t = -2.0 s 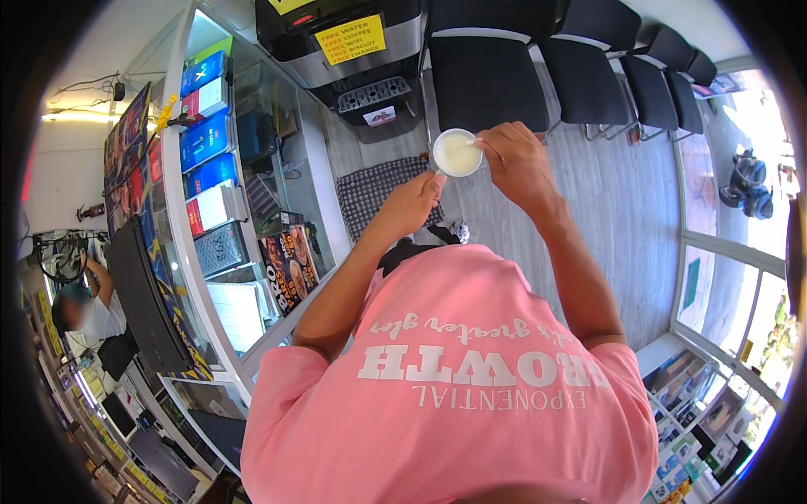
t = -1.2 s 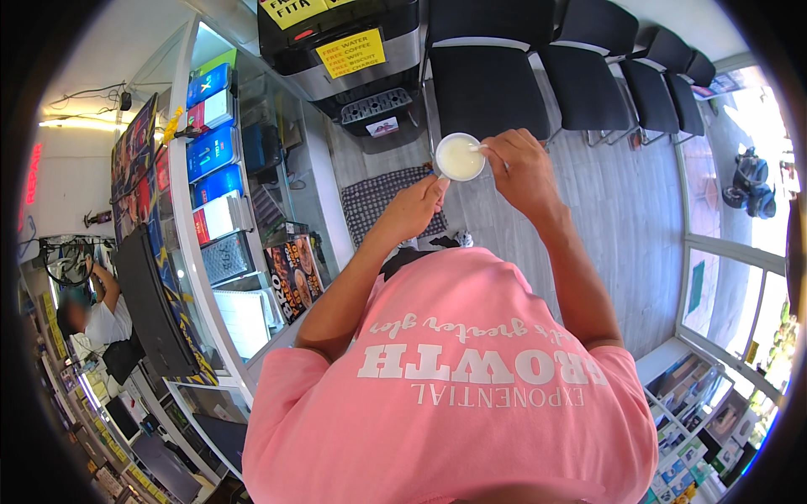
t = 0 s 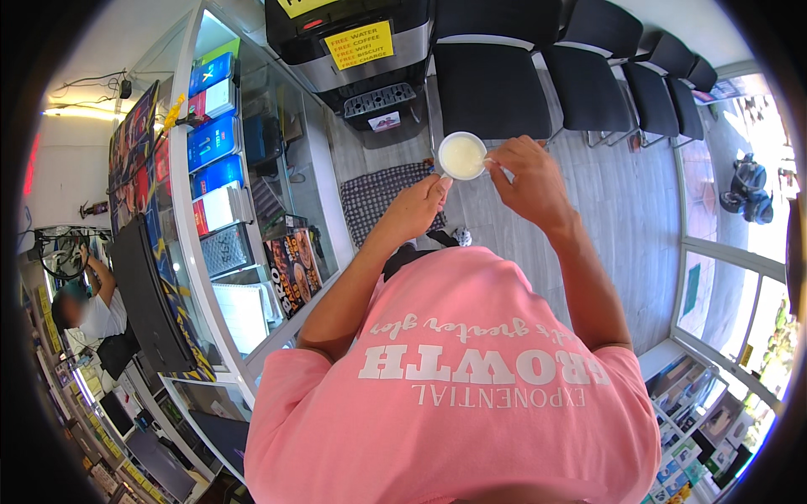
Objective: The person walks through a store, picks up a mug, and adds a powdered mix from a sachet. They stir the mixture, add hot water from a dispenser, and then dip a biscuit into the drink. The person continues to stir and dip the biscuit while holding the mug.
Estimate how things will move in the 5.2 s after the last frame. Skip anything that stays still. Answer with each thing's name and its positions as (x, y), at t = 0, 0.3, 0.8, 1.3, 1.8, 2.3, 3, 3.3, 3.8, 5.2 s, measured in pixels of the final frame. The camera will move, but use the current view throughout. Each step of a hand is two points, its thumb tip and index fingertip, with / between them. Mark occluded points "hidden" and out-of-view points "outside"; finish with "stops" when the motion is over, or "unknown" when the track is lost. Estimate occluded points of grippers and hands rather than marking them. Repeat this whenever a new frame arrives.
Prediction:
white mug with printed logo: (462, 156) (463, 154) (462, 151) (460, 147) (450, 149) (445, 144) (453, 145) (455, 145) (455, 147) (447, 142)
small white plastic spoon: (485, 161) (482, 143) (485, 147) (481, 160) (460, 157) (453, 137) (465, 158) (480, 147) (472, 167) (458, 133)
left hand: (445, 180)/(442, 197) (445, 178)/(443, 193) (445, 175)/(443, 191) (443, 172)/(440, 189) (436, 175)/(433, 191) (431, 172)/(429, 189) (436, 170)/(434, 185) (439, 170)/(438, 186) (440, 172)/(439, 188) (431, 168)/(428, 189)
right hand: (492, 164)/(491, 161) (491, 150)/(490, 147) (489, 152)/(490, 149) (484, 161)/(486, 156) (466, 158)/(468, 152) (463, 143)/(465, 140) (469, 161)/(469, 155) (481, 153)/(483, 148) (475, 169)/(477, 162) (466, 142)/(468, 136)

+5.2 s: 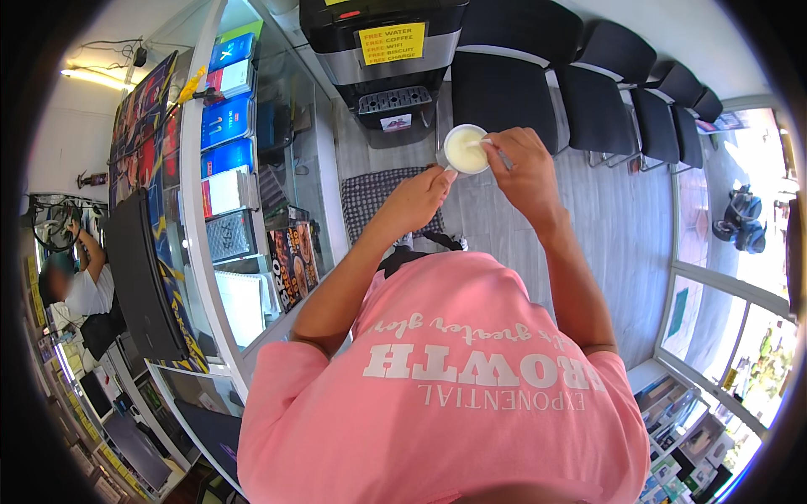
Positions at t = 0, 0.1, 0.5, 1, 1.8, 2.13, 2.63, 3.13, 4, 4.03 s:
white mug with printed logo: (467, 150) (464, 150) (450, 148) (422, 147) (411, 147) (428, 153) (465, 151) (489, 146) (445, 98) (443, 98)
small white plastic spoon: (483, 142) (487, 147) (471, 141) (440, 151) (430, 152) (449, 151) (492, 160) (515, 136) (465, 113) (460, 117)
left hand: (450, 173)/(442, 194) (447, 173)/(438, 195) (434, 173)/(426, 195) (405, 174)/(404, 195) (394, 175)/(391, 197) (410, 179)/(406, 199) (451, 177)/(446, 201) (480, 171)/(475, 189) (425, 118)/(418, 140) (424, 117)/(417, 139)
right hand: (489, 153)/(492, 146) (491, 157)/(494, 150) (477, 149)/(480, 143) (444, 154)/(446, 146) (435, 160)/(437, 152) (456, 158)/(457, 151) (499, 167)/(498, 160) (524, 144)/(525, 139) outside outside

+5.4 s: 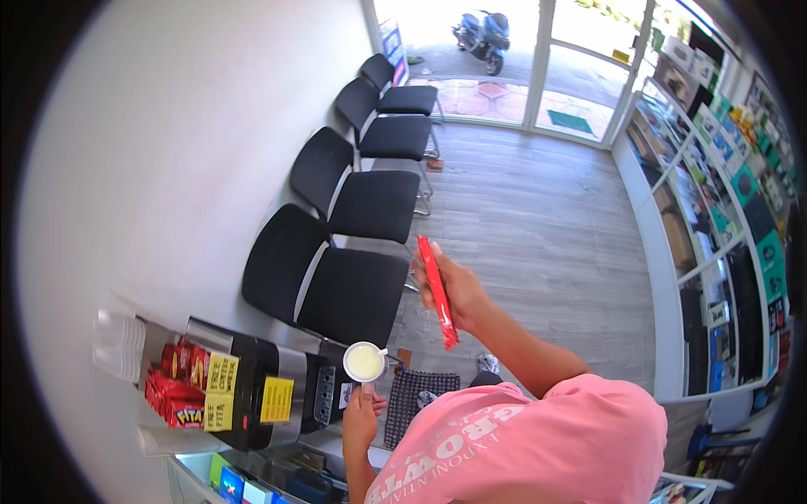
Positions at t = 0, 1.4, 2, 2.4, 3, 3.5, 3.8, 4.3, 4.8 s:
white mug with printed logo: (364, 363) (696, 286) (734, 367) (738, 420) hidden hidden hidden hidden hidden
small white plastic spoon: (382, 353) (694, 296) (731, 373) (734, 425) hidden hidden hidden hidden hidden
red Fita biscuit packet: (436, 291) (714, 349) (731, 421) hidden hidden hidden hidden hidden hidden
left hand: (364, 385)/(377, 398) (687, 279)/(673, 285) (731, 357)/(722, 356) (736, 411)/(728, 411) unknown
right hand: (438, 244)/(416, 260) (725, 342)/(716, 334) (740, 422)/(734, 418) unknown

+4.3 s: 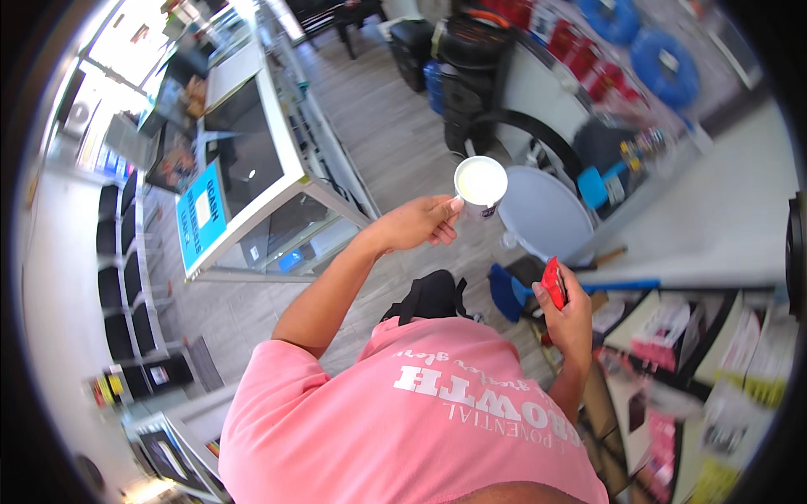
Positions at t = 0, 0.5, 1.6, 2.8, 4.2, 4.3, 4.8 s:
white mug with printed logo: (480, 185) (352, 50) outside (225, 21) stops
small white plastic spoon: (489, 204) (359, 54) outside hidden (226, 22) stops
red Fita biscuit packet: (555, 286) (465, 111) (347, 7) outside outside outside outside
left hand: (460, 198)/(449, 227) (334, 61)/(335, 87) outside/(252, 11) (222, 25)/(231, 28) (241, 1)/(237, 8) outside/(235, 6) (221, 1)/(222, 4)
right hand: (537, 286)/(555, 266) (452, 116)/(461, 102) (338, 9)/(344, 9) (256, 0)/(251, 3) outside outside outside

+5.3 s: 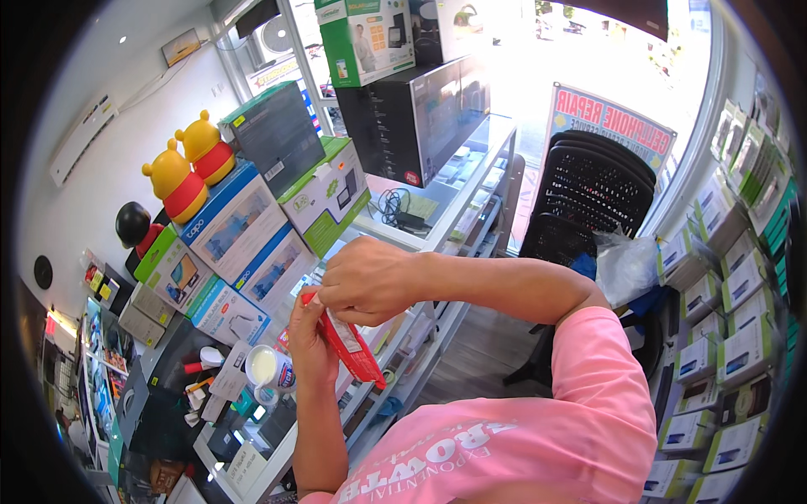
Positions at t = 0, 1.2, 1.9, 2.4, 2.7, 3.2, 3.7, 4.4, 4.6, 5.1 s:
red Fita biscuit packet: (347, 340) (339, 314) (331, 326) (341, 326) (342, 328) (327, 316) (335, 306) (339, 301) (341, 299) (345, 320)
round golden cracker: hidden hidden hidden (328, 300) (324, 303) (311, 300) (315, 289) (336, 255) (344, 258) (312, 307)
left hand: (312, 292)/(327, 291) (287, 283)/(300, 280) (289, 294)/(303, 291) (283, 303)/(323, 294) (289, 306)/(320, 292) (278, 311)/(296, 297) (288, 311)/(299, 295) (311, 291)/(310, 287) (317, 288)/(311, 286) (301, 318)/(304, 310)
right hand: (341, 309)/(345, 298) (387, 327)/(398, 331) (320, 290)/(321, 293) (326, 286)/(329, 286) (323, 289)/(326, 284) (320, 307)/(320, 297) (319, 291)/(326, 284) (342, 250)/(341, 256) (350, 251)/(348, 257) (320, 294)/(318, 301)

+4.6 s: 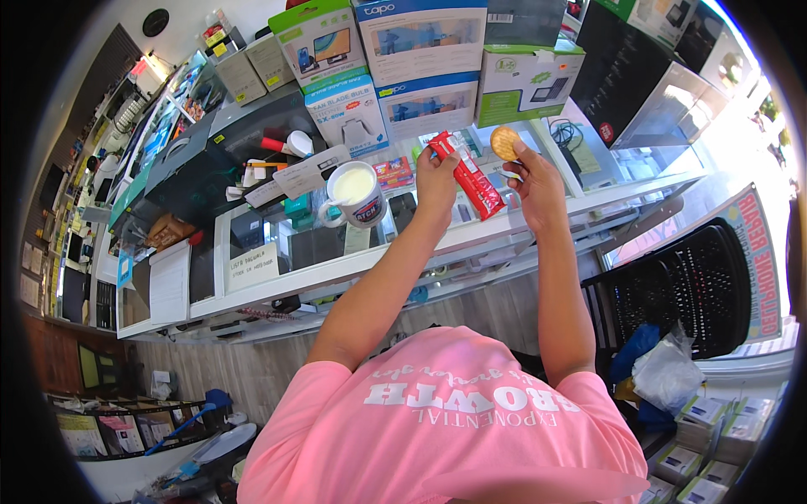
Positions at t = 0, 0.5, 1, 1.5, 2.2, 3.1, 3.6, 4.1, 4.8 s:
red Fita biscuit packet: (469, 176) (469, 200) stops
round golden cracker: (507, 144) (452, 166) (385, 181) (345, 211) (366, 177) (369, 176) (370, 177) (366, 170) (325, 209)
round golden cracker: hidden (448, 160) (375, 174) (317, 205) (293, 221) (304, 220) (305, 220) (303, 221) (299, 230)
left hand: (455, 149)/(449, 144) (438, 168)/(441, 161) (352, 192)/(366, 182) (293, 220)/(314, 211) (278, 233)/(290, 223) (289, 228)/(298, 220) (290, 230)/(297, 219) (289, 230)/(295, 220) (285, 237)/(293, 228)
right hand: (520, 143)/(509, 146) (471, 160)/(459, 163) (405, 173)/(394, 168) (355, 201)/(361, 194) (368, 173)/(375, 166) (374, 173)/(386, 164) (375, 171)/(385, 164) (375, 159)/(388, 160) (319, 170)/(331, 184)

